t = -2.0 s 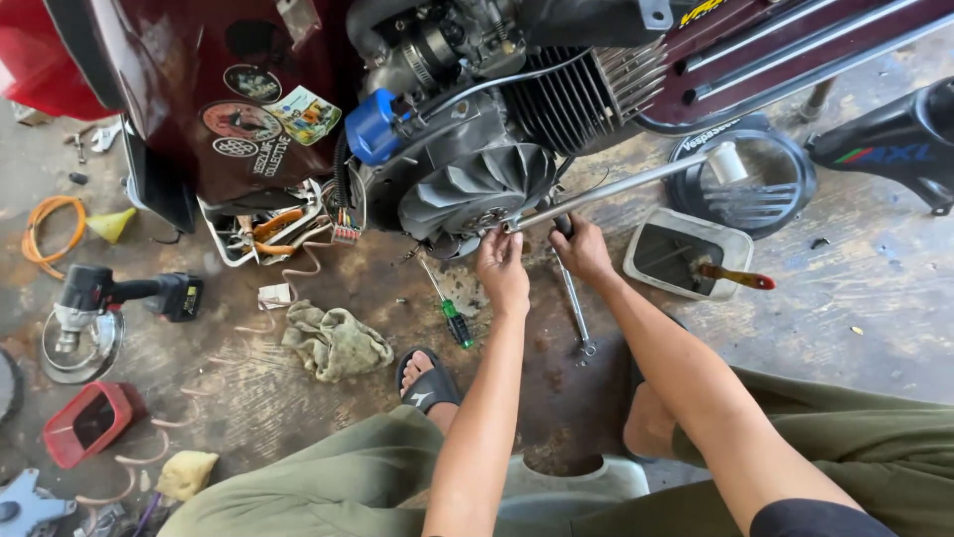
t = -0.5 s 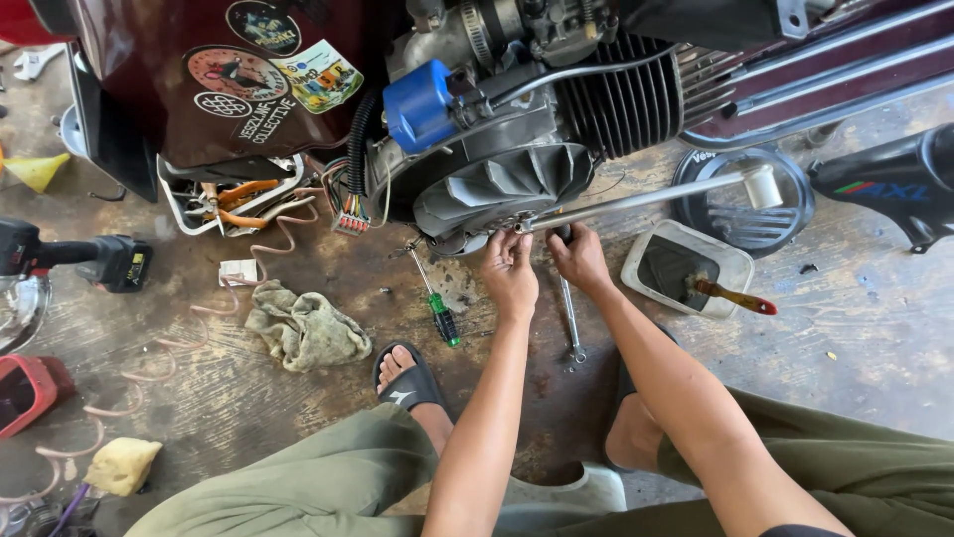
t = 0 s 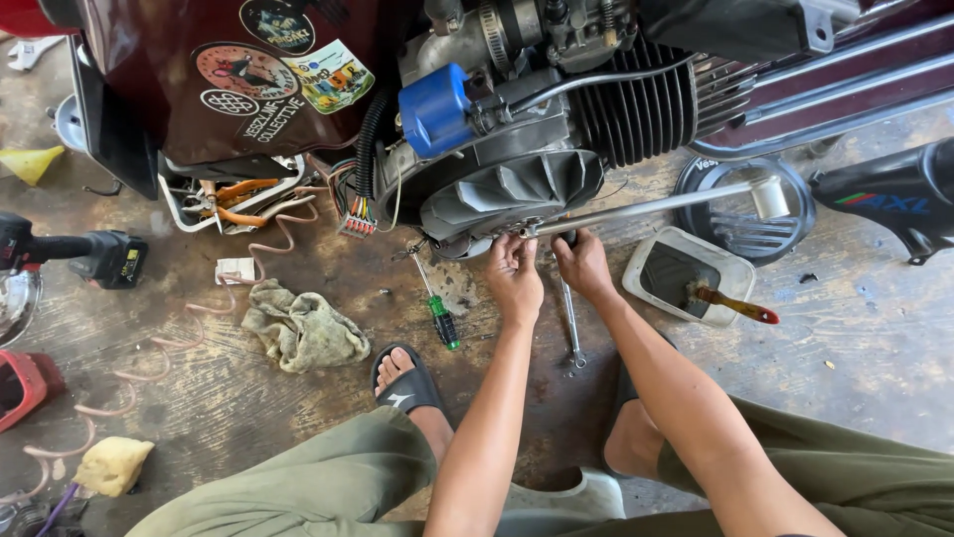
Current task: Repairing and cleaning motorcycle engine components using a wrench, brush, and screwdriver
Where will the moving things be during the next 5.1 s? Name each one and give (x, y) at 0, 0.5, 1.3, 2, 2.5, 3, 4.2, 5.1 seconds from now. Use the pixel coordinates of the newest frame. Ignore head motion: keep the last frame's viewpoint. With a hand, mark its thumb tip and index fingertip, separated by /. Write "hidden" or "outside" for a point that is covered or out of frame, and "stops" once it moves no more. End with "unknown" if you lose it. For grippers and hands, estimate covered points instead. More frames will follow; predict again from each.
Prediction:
claw hammer with black and orange handle: (568, 237) (566, 239) (569, 242) (561, 270) (568, 283) (593, 254) hidden hidden
left hand: (536, 241)/(521, 231) (535, 242)/(521, 232) (535, 239)/(521, 232) (539, 262)/(535, 248) (512, 271)/(511, 256) (439, 269)/(438, 266) (511, 257)/(510, 249) (516, 259)/(515, 245)
right hand: (552, 242)/(558, 251) (552, 244)/(556, 249) (558, 244)/(559, 249) (543, 259)/(551, 270) (546, 271)/(562, 273) (581, 258)/(598, 249) (561, 243)/(566, 247) (565, 241)/(564, 235)

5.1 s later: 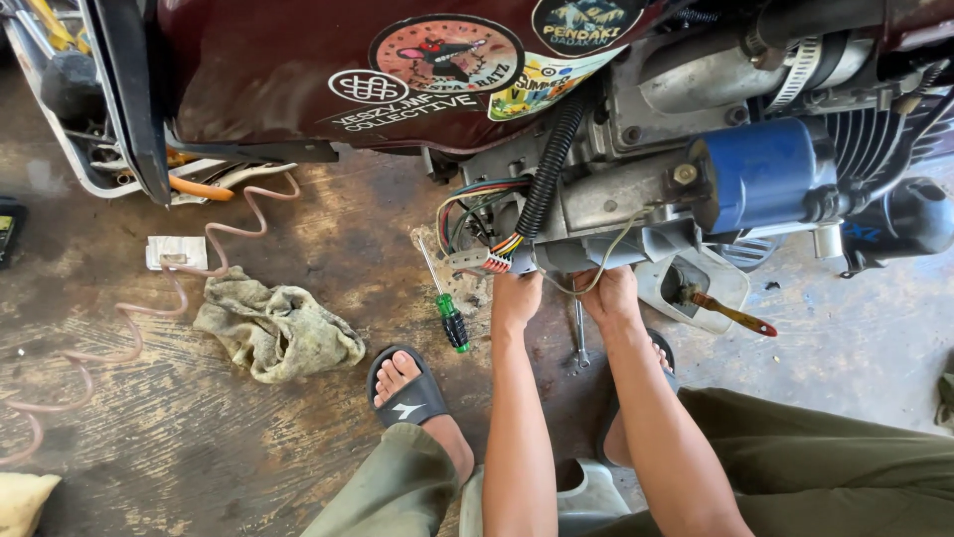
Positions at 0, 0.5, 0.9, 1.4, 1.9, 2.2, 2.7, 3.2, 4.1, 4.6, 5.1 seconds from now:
claw hammer with black and orange handle: hidden hidden hidden hidden hidden hidden (589, 288) (589, 288) (620, 284) (622, 298) (622, 283)
left hand: (541, 270)/(539, 254) (540, 269)/(539, 255) (540, 270)/(537, 254) (553, 273)/(546, 252) (571, 282)/(566, 272) (573, 276)/(571, 262) (579, 255)/(573, 256) (578, 261)/(563, 239) (568, 259)/(553, 236) (560, 258)/(547, 235) (556, 256)/(544, 231)
right hand: (595, 254)/(595, 248) (593, 250)/(590, 248) (594, 248)/(598, 261) (594, 246)/(593, 261) (590, 255)/(587, 265) (587, 257)/(583, 265) (592, 243)/(587, 246) (590, 245)/(584, 245) (592, 295)/(616, 285) (579, 278)/(580, 270) (580, 275)/(593, 268)

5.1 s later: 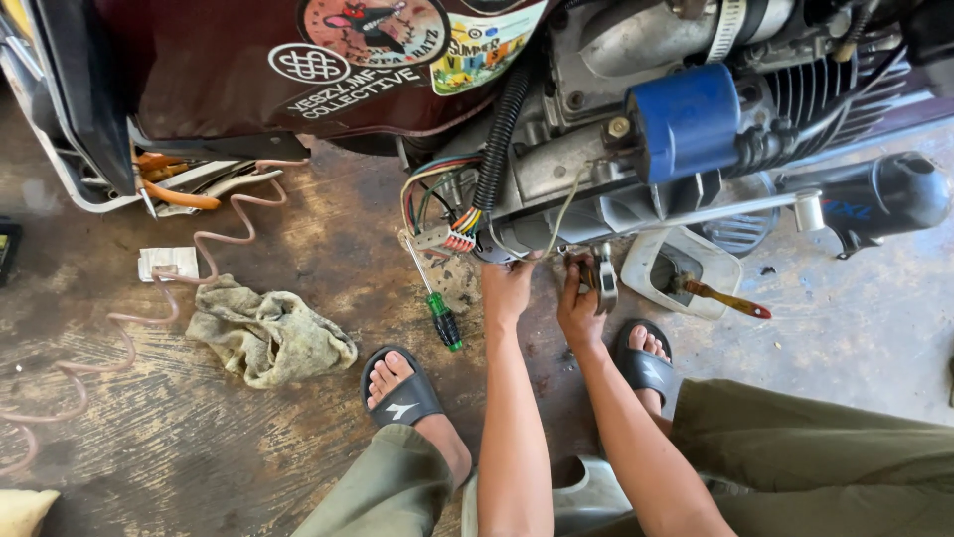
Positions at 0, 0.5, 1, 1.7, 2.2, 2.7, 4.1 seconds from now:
claw hammer with black and orange handle: (593, 274) (610, 257) (622, 261) (612, 295) (612, 295) (612, 295) (682, 297)
left hand: (540, 254)/(529, 230) (557, 251)/(549, 242) (565, 249)/(558, 241) (541, 243)/(536, 230) (527, 243)/(524, 224) (529, 243)/(519, 219) (548, 247)/(548, 241)
right hand: (566, 272)/(580, 264) (579, 258)/(611, 251) (583, 261)/(607, 245) (568, 233)/(569, 234) (561, 227)/(561, 229) (561, 227)/(559, 232) (573, 280)/(599, 267)

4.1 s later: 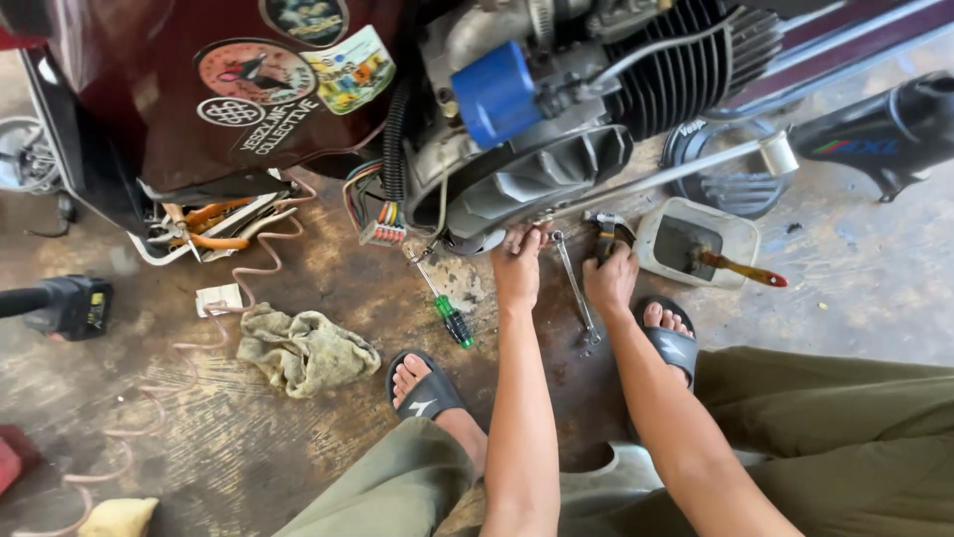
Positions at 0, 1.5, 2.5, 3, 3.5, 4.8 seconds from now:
claw hammer with black and orange handle: (605, 243) (687, 270) (679, 282) (666, 277) (624, 266) (588, 263)
left hand: (538, 231)/(537, 225) (515, 241)/(510, 223) (510, 246)/(508, 223) (518, 242)/(519, 225) (528, 239)/(522, 223) (530, 232)/(527, 223)
right hand: (592, 261)/(615, 243) (561, 264)/(553, 261) (555, 274)/(544, 259) (560, 280)/(552, 259) stops

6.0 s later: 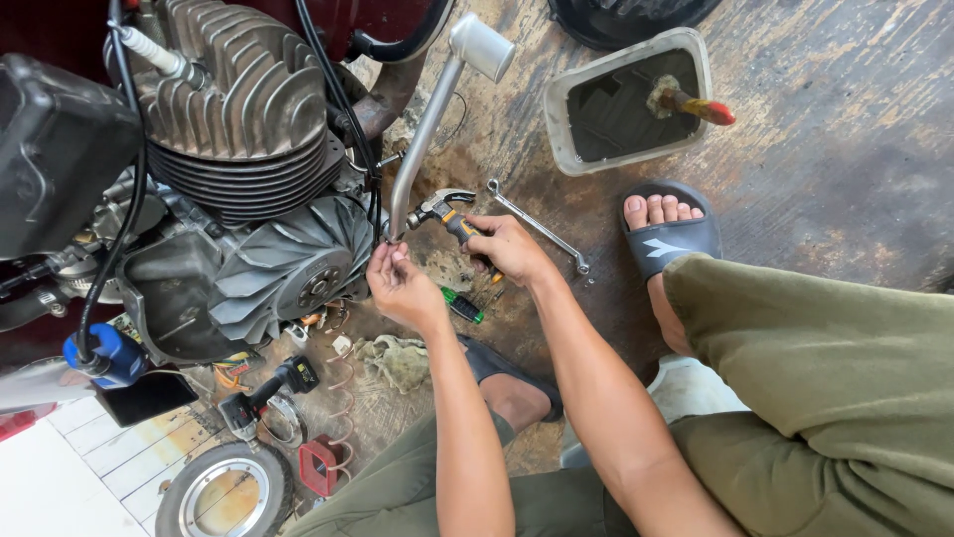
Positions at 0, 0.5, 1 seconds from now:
left hand: (397, 255)/(383, 244) (399, 258)/(386, 244) (411, 231)/(393, 243)

